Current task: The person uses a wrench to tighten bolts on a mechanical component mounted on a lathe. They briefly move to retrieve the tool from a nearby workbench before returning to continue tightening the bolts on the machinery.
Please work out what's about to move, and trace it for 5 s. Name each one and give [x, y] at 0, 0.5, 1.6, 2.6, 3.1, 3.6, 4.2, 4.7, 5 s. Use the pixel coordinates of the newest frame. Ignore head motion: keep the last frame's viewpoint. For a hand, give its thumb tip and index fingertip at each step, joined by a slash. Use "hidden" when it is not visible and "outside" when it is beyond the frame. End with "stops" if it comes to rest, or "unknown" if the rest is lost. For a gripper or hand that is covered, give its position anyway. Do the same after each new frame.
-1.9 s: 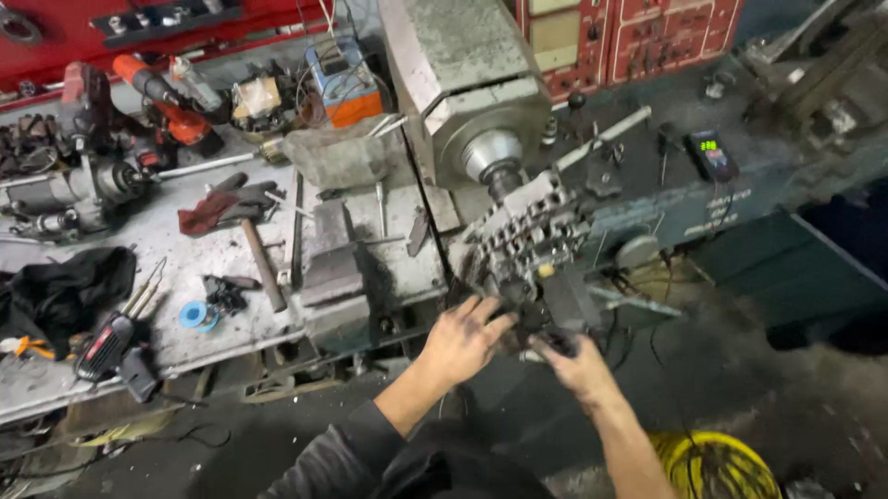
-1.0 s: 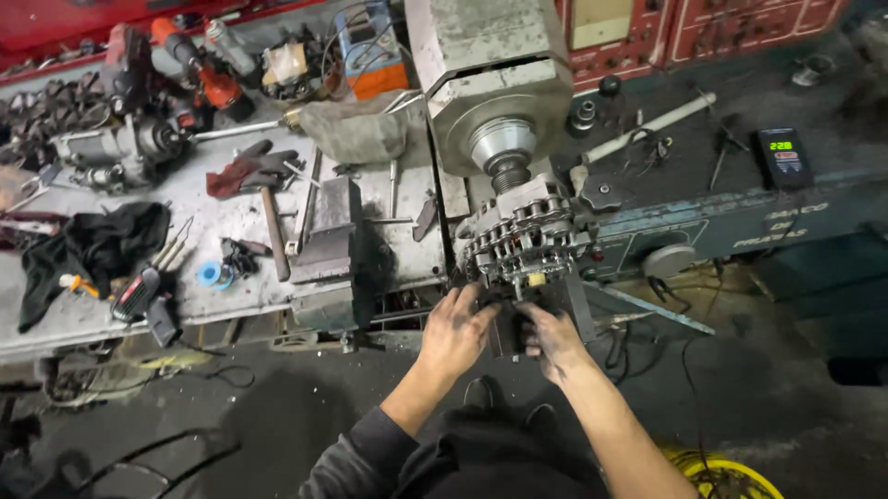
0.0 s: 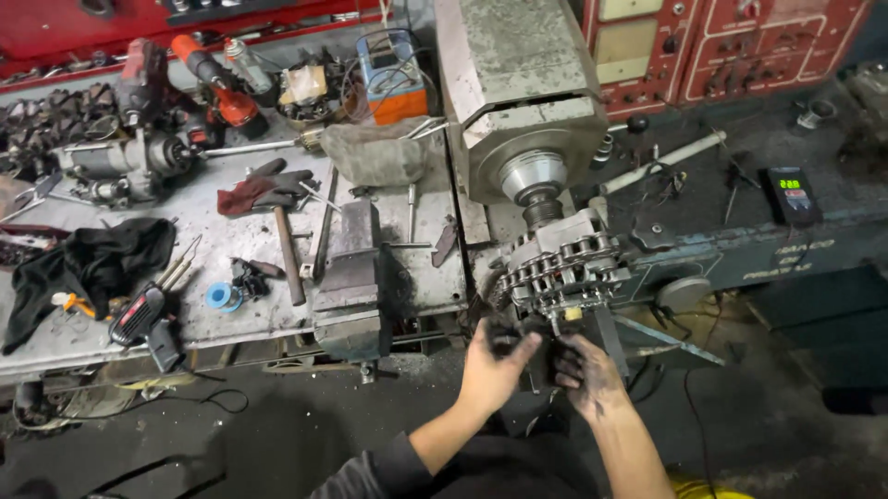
left hand: [536, 337]/[515, 324] [511, 326]/[531, 327] [514, 311]/[540, 313] [515, 315]/[545, 313] [519, 315]/[543, 314] [519, 310]/[549, 315] [528, 303]/[552, 301] [505, 299]/[534, 299] [509, 301]/[535, 310]
right hand: [568, 334]/[571, 342] [566, 345]/[573, 353] [558, 346]/[569, 335] [599, 319]/[611, 311] [530, 355]/[537, 342] [530, 353]/[535, 341] [537, 331]/[534, 317] stops

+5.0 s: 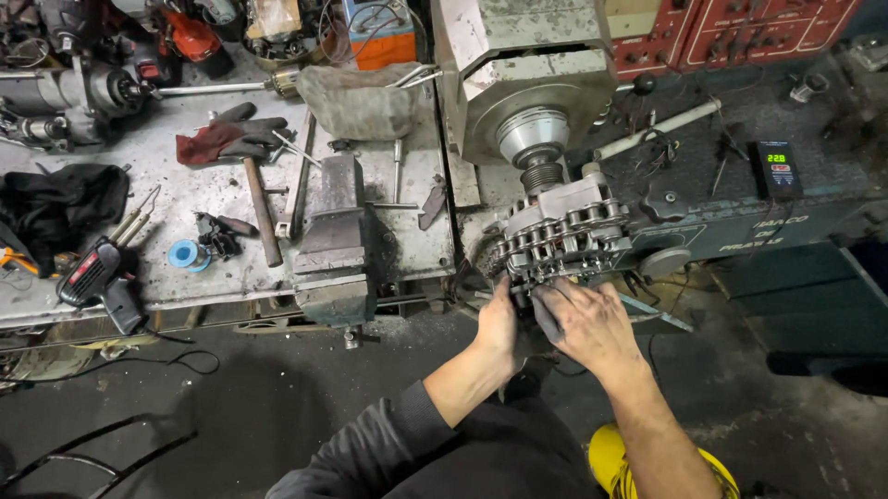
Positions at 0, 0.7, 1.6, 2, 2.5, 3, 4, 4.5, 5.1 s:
left hand: [507, 278]/[532, 288] [512, 283]/[537, 285] [507, 281]/[534, 288] [513, 283]/[536, 296] [508, 277]/[530, 284] [509, 276]/[533, 285] [509, 277]/[530, 289] [518, 294]/[530, 294] [529, 294]/[534, 290]
right hand: [543, 313]/[540, 291] [538, 300]/[549, 297] [532, 297]/[542, 296] [533, 294]/[543, 291] [535, 294]/[545, 297] [539, 294]/[549, 292] [546, 320]/[536, 292] [544, 300]/[549, 295] [538, 303]/[545, 295]

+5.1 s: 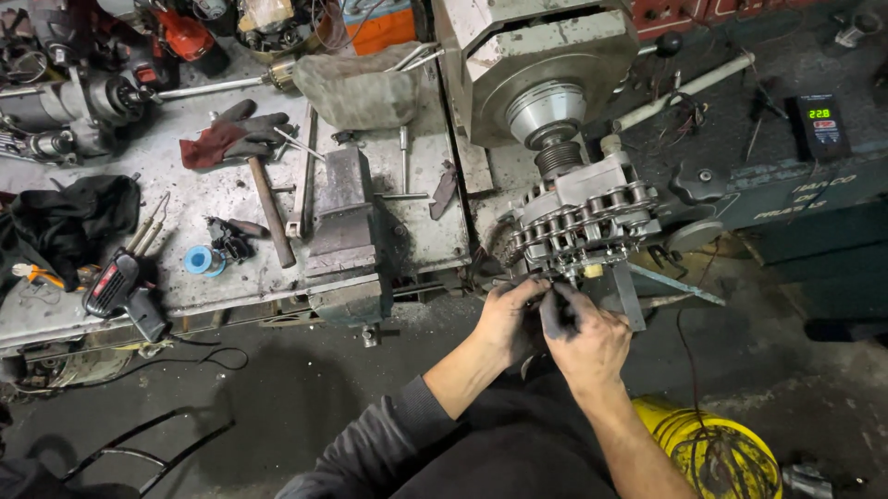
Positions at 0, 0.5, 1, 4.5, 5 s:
left hand: [543, 285]/[547, 280] [545, 284]/[549, 278] [523, 275]/[550, 281] outside outside

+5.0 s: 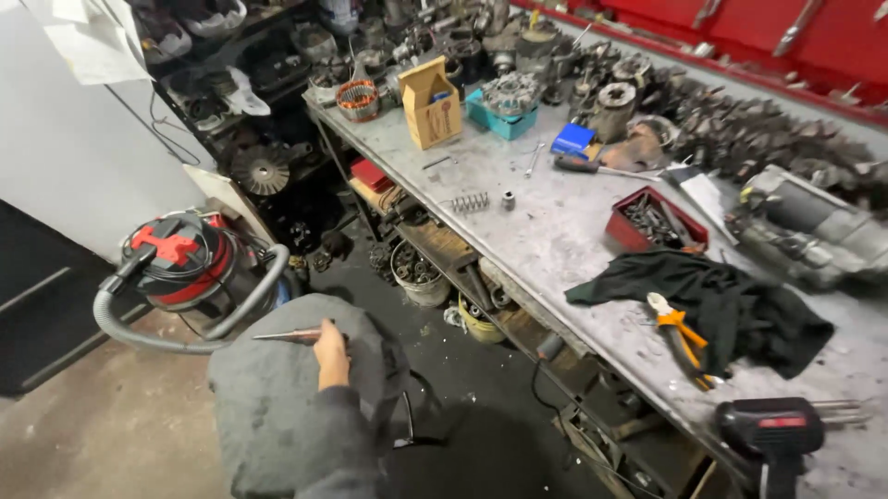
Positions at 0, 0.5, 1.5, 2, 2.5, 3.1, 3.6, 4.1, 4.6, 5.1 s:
long screwdriver with reddish-brown handle: [297, 335] [650, 489] hidden hidden outside outside hidden hidden hidden hidden
left hand: [333, 322]/[340, 339] outside unknown

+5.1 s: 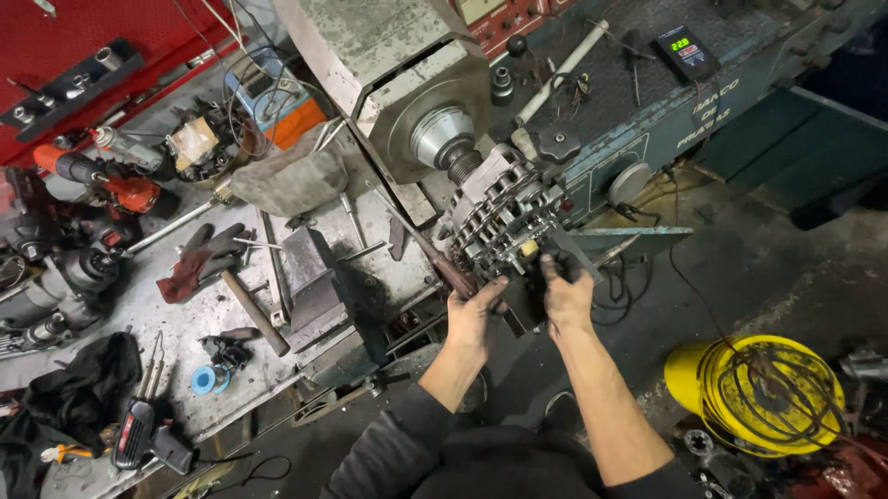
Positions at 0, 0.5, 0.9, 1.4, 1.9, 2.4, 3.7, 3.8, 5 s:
long screwdriver with reddish-brown handle: [427, 249] [432, 252] [430, 251] [426, 247] [428, 245] [430, 242] [436, 230] [438, 234] [566, 376]
left hand: [503, 282]/[490, 281] [502, 283]/[491, 282] [502, 283]/[490, 278] [501, 280]/[489, 275] [501, 280]/[490, 274] [501, 283]/[488, 275] [501, 282]/[491, 280] [500, 285]/[491, 283] [517, 350]/[516, 348]
right hand: [544, 258]/[544, 253] [544, 258]/[546, 252] [547, 256]/[550, 251] [544, 252]/[550, 247] [548, 249]/[548, 252] [546, 251]/[545, 252] [552, 247]/[556, 245] [553, 247]/[556, 242] [590, 416]/[590, 397]

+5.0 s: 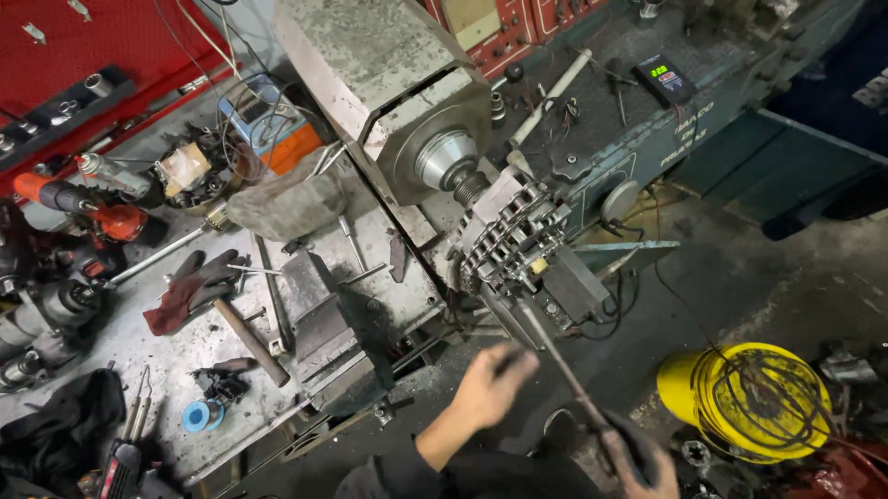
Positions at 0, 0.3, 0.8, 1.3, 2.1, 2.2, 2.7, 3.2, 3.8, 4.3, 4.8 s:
long screwdriver with reddish-brown handle: [579, 391] [581, 390] [576, 380] [575, 380] [584, 371] [582, 375] [584, 370] [589, 368] [588, 363] [591, 368] [584, 361]
left hand: [538, 367]/[534, 365] [532, 309]/[532, 327] [523, 301]/[525, 325] [520, 300]/[524, 320] [552, 324]/[548, 339] [553, 324]/[544, 331] [560, 342]/[559, 342] [571, 357]/[570, 356] [581, 356]/[578, 337] [583, 366]/[598, 352] [553, 357]/[578, 363]
right hand: [606, 430]/[604, 411] [599, 427]/[599, 408] [596, 414]/[600, 391] [609, 405]/[602, 413] [595, 411]/[621, 393] [599, 413]/[618, 399] [599, 422]/[627, 398] [640, 398]/[632, 399] [619, 407]/[640, 389] [636, 398]/[623, 406] [612, 413]/[631, 391]

